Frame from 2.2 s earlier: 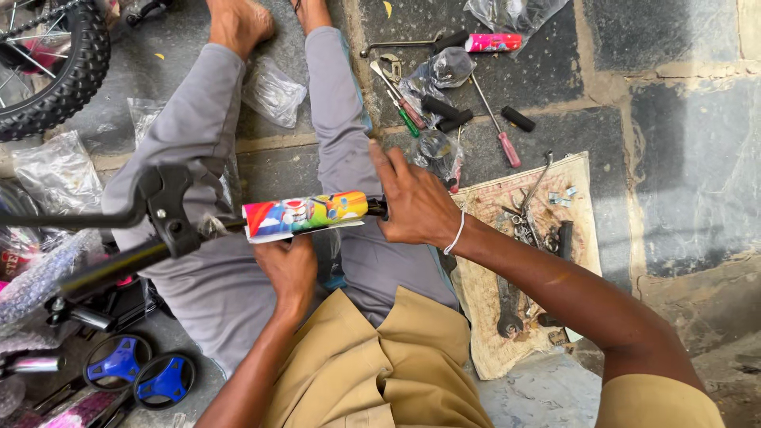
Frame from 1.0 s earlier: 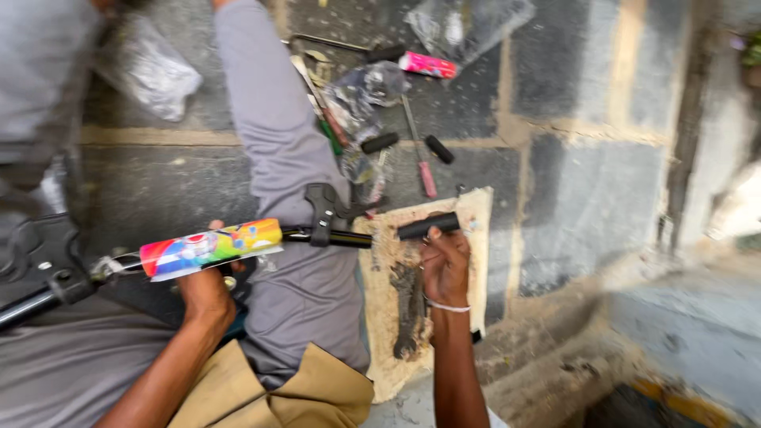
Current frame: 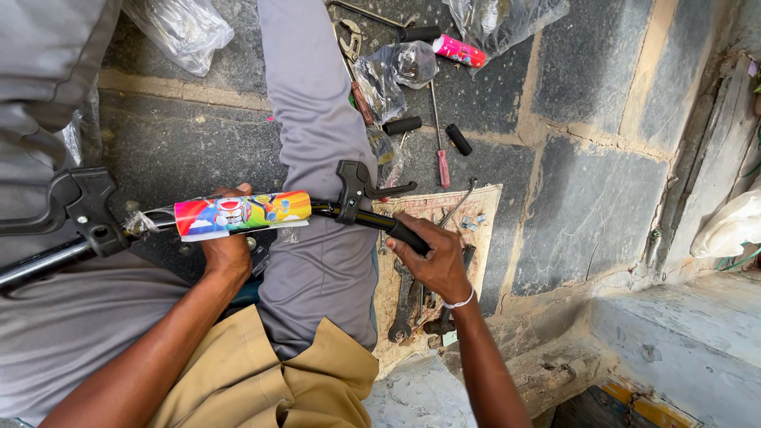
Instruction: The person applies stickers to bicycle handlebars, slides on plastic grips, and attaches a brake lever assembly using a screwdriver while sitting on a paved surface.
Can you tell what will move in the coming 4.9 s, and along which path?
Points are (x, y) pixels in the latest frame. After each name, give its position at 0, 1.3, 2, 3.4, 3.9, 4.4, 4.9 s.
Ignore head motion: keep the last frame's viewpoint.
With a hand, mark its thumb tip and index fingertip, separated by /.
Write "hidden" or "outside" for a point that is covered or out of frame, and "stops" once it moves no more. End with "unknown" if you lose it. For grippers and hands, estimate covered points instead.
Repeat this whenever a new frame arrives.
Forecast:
bicycle handlebar with colorful pad and brake levers: (243, 215) (243, 199) (232, 200) (144, 137) (169, 100) (163, 106) (205, 106)
black ribbed handlebar grip: (410, 237) (398, 218) (386, 223) (371, 168) (404, 194) (408, 282) (419, 246)
pink-handled pliers: hidden hidden hidden hidden (493, 251) (424, 263) outside
left hand: (238, 192)/(243, 203) (241, 187)/(251, 180) (235, 178)/(249, 181) (154, 105)/(177, 118) (207, 111)/(234, 125) (239, 114)/(272, 127) (258, 119)/(288, 138)
right hand: (389, 243)/(399, 214) (385, 197)/(380, 212) (373, 224)/(375, 213) (359, 263)/(358, 256) (457, 269)/(461, 246) (419, 255)/(409, 236) (523, 365)/(520, 331)

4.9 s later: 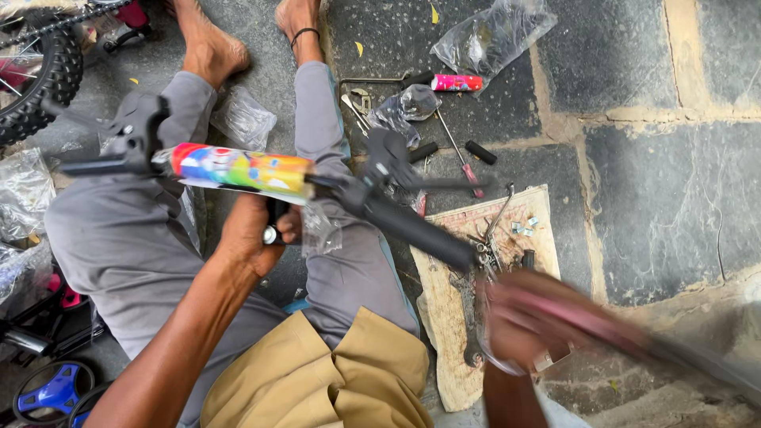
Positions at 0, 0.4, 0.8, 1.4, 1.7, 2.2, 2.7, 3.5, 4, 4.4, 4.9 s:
bicycle handlebar with colorful pad and brake levers: (241, 171) (198, 152) (194, 155) (179, 166) (162, 162) (190, 199) (217, 199) (208, 162) (264, 163) (290, 155) (294, 163)
black ribbed handlebar grip: (419, 233) (375, 156) (360, 146) (356, 145) (344, 143) (383, 213) (383, 188) (275, 181) hidden hidden hidden
black ribbed handlebar grip: (421, 152) (421, 152) (421, 152) (421, 152) (421, 152) (421, 152) (421, 152) (421, 152) (431, 148) (385, 156) (391, 169)
pink-handled pliers: (624, 335) (466, 230) (477, 216) (633, 268) (482, 177) (522, 191) (471, 208) hidden hidden hidden hidden
left hand: (275, 171)/(298, 179) (231, 154)/(251, 162) (224, 158)/(243, 164) (209, 162)/(230, 171) (196, 162)/(214, 171) (225, 165)/(235, 177) (230, 175)/(243, 171) (176, 180)/(174, 194) (250, 176)/(242, 168) (273, 173)/(263, 162) (275, 184)/(265, 153)
right hand: (515, 297)/(504, 268) (447, 260)/(459, 236) (468, 221)/(464, 208) (553, 218)/(557, 195) (434, 213)/(445, 199) (424, 219)/(452, 202) (441, 224)/(447, 223) (428, 161)/(427, 146) (420, 152)/(426, 141) (385, 170)/(382, 139) (381, 185)/(378, 150)

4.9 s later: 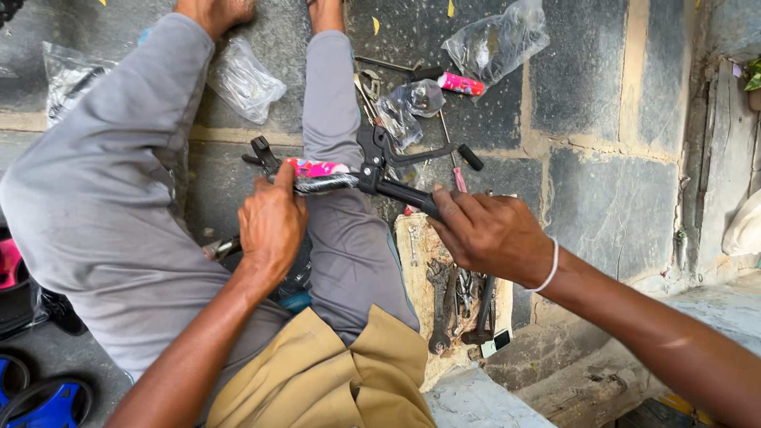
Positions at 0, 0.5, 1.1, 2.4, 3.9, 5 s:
bicycle handlebar with colorful pad and brake levers: (321, 174) (322, 174) (327, 179) (310, 137) (323, 142) (221, 82)
black ribbed handlebar grip: hidden hidden hidden (310, 184) (320, 187) (406, 113)
black ribbed handlebar grip: (452, 212) (427, 202) (405, 210) (354, 97) (371, 93) hidden
pink-handled pliers: hidden hidden hidden (450, 245) outside (463, 231)
left hand: (296, 195)/(289, 159) (302, 200)/(293, 170) (299, 198)/(294, 170) (290, 140)/(265, 122) (297, 143)/(281, 118) (218, 104)/(226, 104)
right hand: (434, 224)/(439, 188) (404, 213)/(411, 200) (391, 217)/(402, 198) (462, 223)/(453, 217) (622, 245)/(681, 200) (458, 238)/(467, 246)

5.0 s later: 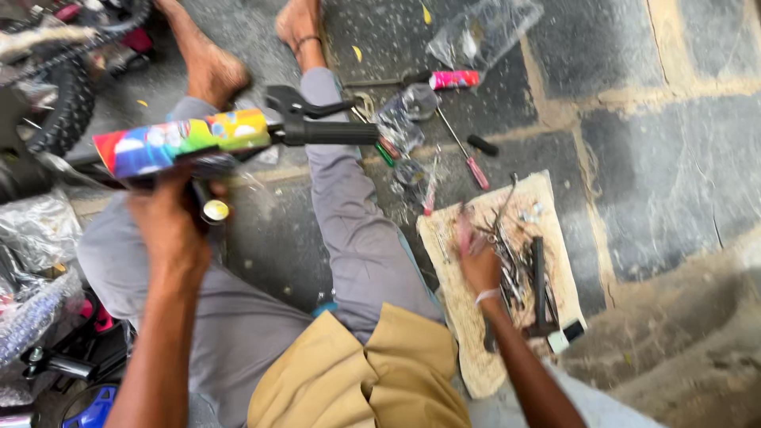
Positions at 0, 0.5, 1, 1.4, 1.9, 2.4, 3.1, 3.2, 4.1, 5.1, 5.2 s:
bicycle handlebar with colorful pad and brake levers: (184, 143) (239, 177) (270, 166) (285, 174) (286, 188) (279, 189) (273, 190) (264, 193) (276, 197) (281, 187) (286, 197)
black ribbed handlebar grip: (340, 133) (399, 153) (415, 162) (371, 186) (363, 184) (356, 191) (353, 191) (351, 191) (355, 188) (354, 184) (363, 191)
black ribbed handlebar grip: hidden (3, 276) (25, 242) (161, 186) (184, 218) (179, 211) (173, 212) (171, 217) (178, 236) (191, 215) (194, 230)
pink-handled pliers: (464, 232) (444, 249) (418, 272) (393, 295) stops
left hand: (183, 159)/(193, 158) (230, 186)/(243, 175) (237, 159)/(266, 164) (253, 177)/(270, 177) (276, 203)/(273, 207) (349, 134)/(336, 155) (348, 129)/(336, 144) (336, 122)/(322, 125) (231, 189)/(223, 198) (214, 219)/(186, 210) (218, 234)/(196, 228)
right hand: (458, 239)/(471, 246) (451, 232)/(459, 218) (450, 204)/(483, 168) (365, 205)/(383, 193) (358, 193)/(366, 180) (355, 197)/(368, 190) (367, 203)/(370, 195) (366, 200)/(368, 193) (364, 192)/(368, 188) (356, 196)/(360, 181) (369, 201)/(367, 184)

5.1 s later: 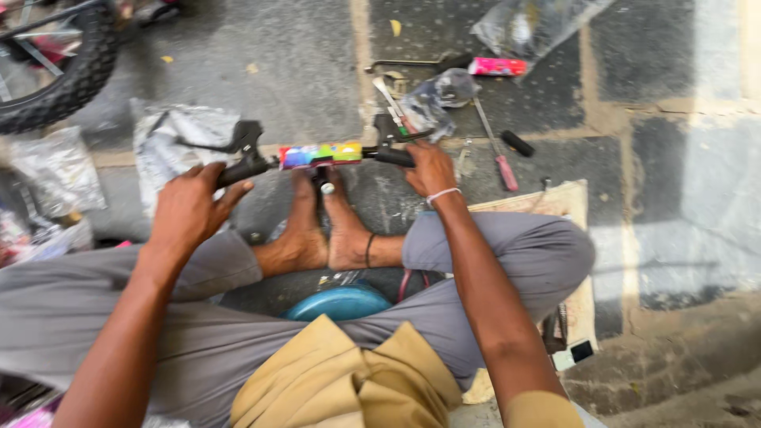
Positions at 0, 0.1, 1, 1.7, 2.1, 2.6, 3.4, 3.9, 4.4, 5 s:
bicycle handlebar with colorful pad and brake levers: (320, 155) (324, 166) (312, 177) (344, 186) (341, 184) (350, 186) (357, 179) (355, 188) (364, 194) (363, 195)
black ribbed handlebar grip: (398, 158) (407, 166) (371, 173) (398, 202) (398, 197) (404, 198) (408, 178) (406, 191) stops
black ribbed handlebar grip: (226, 177) (229, 191) (217, 203) (246, 191) (241, 193) (251, 199) (268, 210) (265, 224) hidden hidden
long pink-handled screwdriver: (496, 147) (496, 147) (489, 162) (409, 249) (406, 246) (414, 238) (412, 223) (410, 233) (423, 235) (413, 241)
left hand: (247, 184)/(223, 171) (251, 198)/(232, 189) (251, 210)/(252, 200) (267, 182)/(271, 175) (263, 185)/(268, 175) (276, 191)/(280, 177) (292, 210)/(290, 196) (291, 215)/(290, 200) (312, 225)/(296, 210) (309, 220)/(294, 217)
right hand: (399, 172)/(405, 156) (412, 177)/(412, 159) (491, 193)/(491, 189) (415, 279)/(420, 265) (401, 273)/(412, 259) (413, 263)/(414, 246) (432, 254)/(428, 237) (433, 255)/(436, 240) (445, 278)/(441, 252) (436, 283)/(433, 251)

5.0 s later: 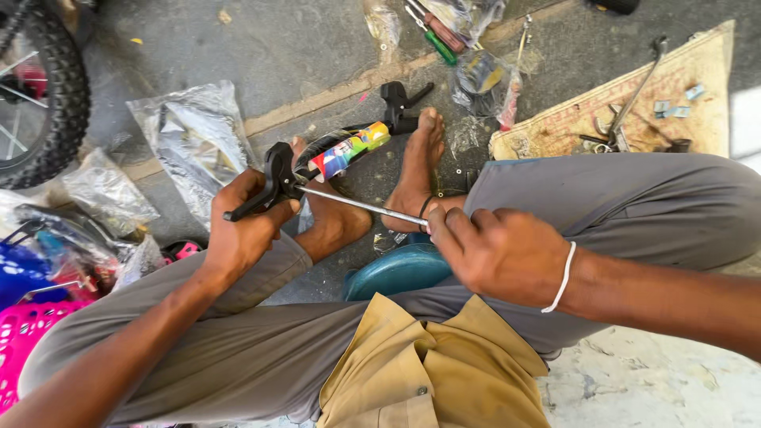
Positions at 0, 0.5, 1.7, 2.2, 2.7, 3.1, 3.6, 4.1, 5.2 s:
bicycle handlebar with colorful pad and brake levers: (350, 150) (353, 156) (333, 152) (325, 201) (289, 315) (260, 316) (288, 297) (285, 301) (306, 307)
black ribbed handlebar grip: (408, 124) (408, 126) (401, 133) (434, 39) (222, 62) (139, 101) (166, 90) (169, 100) (206, 98)
black ribbed handlebar grip: hidden hidden (243, 230) (283, 360) outside (333, 419) (378, 388) (372, 399) (383, 402)
long pink-handled screwdriver: (402, 216) (422, 225) (402, 204) outside outside (398, 311) (461, 375) (463, 400) (490, 414)
left hand: (294, 203)/(277, 202) (300, 211)/(279, 205) (275, 203)/(265, 192) (286, 331)/(275, 296) (223, 287)/(136, 211) (205, 215)/(173, 194) (235, 207)/(165, 180) (236, 204)/(168, 187) (262, 217)/(192, 188)
right hand: (456, 247)/(444, 209) (457, 236)/(452, 237) (433, 222)/(444, 214) outside/(468, 9) (199, 10)/(234, 15) outside/(510, 295) outside/(570, 422) outside/(573, 413) outside

